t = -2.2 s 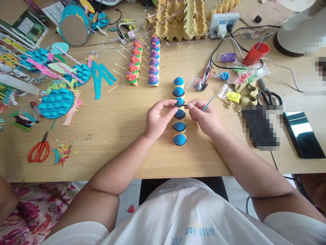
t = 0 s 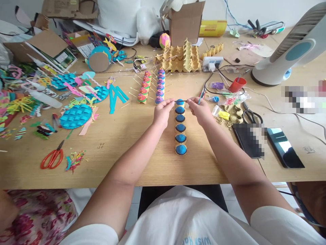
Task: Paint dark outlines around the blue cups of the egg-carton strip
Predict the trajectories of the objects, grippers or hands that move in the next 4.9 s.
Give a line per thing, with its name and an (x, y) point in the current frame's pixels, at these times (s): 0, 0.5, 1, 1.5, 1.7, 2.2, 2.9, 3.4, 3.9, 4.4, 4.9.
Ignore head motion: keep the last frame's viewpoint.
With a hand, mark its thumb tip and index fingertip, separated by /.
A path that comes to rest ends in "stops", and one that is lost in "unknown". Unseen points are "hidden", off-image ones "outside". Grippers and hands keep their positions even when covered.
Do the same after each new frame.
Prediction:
thin blue craft tool: (200, 99) (193, 102) (192, 103) (192, 103) (191, 104) (190, 103) (189, 101) (188, 103) (189, 106) (195, 97) (196, 97)
right hand: (185, 99)/(189, 103) (186, 102)/(187, 105) (186, 104)/(188, 107) (186, 104)/(188, 107) (186, 104)/(188, 107) (185, 103)/(187, 107) (185, 103)/(186, 106) (184, 102)/(185, 106) (186, 106)/(185, 108) (183, 100)/(186, 101) (185, 99)/(187, 101)

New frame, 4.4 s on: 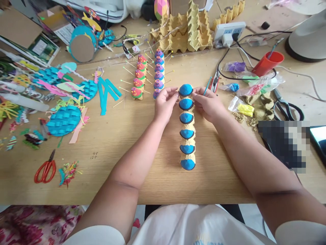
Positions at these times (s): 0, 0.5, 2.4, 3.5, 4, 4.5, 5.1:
left hand: (178, 92)/(177, 89) (180, 87)/(181, 93) (180, 87)/(184, 92) (187, 91)/(186, 89) (188, 91)/(184, 91) (187, 91)/(183, 92) (179, 88)/(184, 88)

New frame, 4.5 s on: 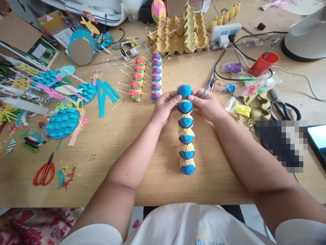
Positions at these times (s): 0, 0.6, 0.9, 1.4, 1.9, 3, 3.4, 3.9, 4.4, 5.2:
thin blue craft tool: (206, 90) (206, 90) (206, 90) (206, 94) (205, 90) (199, 93) stops
left hand: (183, 93)/(180, 93) (175, 90)/(181, 89) (179, 99)/(183, 93) (179, 98)/(180, 95) stops
right hand: (188, 95)/(190, 95) (189, 96)/(188, 95) (189, 97)/(190, 96) (204, 79)/(201, 89) (200, 82)/(198, 92) (186, 94)/(191, 95) (188, 94)/(192, 96) (187, 95)/(189, 97) stops

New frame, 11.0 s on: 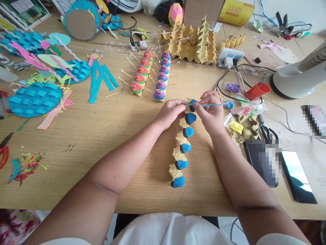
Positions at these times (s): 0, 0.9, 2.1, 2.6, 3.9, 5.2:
egg-carton strip with blue cups: (184, 142) (184, 143) (182, 137) (179, 134) (168, 133) (163, 132)
thin blue craft tool: (208, 105) (209, 103) (213, 101) (210, 103) stops
left hand: (188, 106)/(190, 105) (189, 107)/(192, 107) (186, 101)/(189, 99) (183, 98)/(187, 95) (183, 95)/(187, 94) (180, 89)/(187, 100)
right hand: (193, 103)/(198, 106) (195, 100)/(199, 104) (204, 99)/(205, 102) (196, 103)/(199, 104) stops

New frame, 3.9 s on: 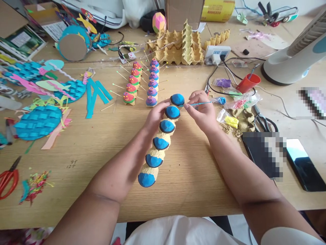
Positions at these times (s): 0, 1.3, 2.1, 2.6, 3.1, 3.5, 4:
egg-carton strip with blue cups: (163, 137) (158, 136) (156, 137) (154, 138) (154, 139) (159, 137) (166, 139)
left hand: (172, 98)/(176, 97) (168, 93)/(178, 102) (162, 94)/(175, 101) (160, 93)/(173, 98) (165, 98)/(173, 100) (159, 88)/(175, 98) (169, 96)/(176, 94)
right hand: (184, 105)/(188, 106) (183, 106)/(188, 106) (186, 105)/(191, 107) (187, 104)/(191, 107) (186, 105)/(191, 106) (196, 94)/(192, 101) (181, 105)/(182, 106)

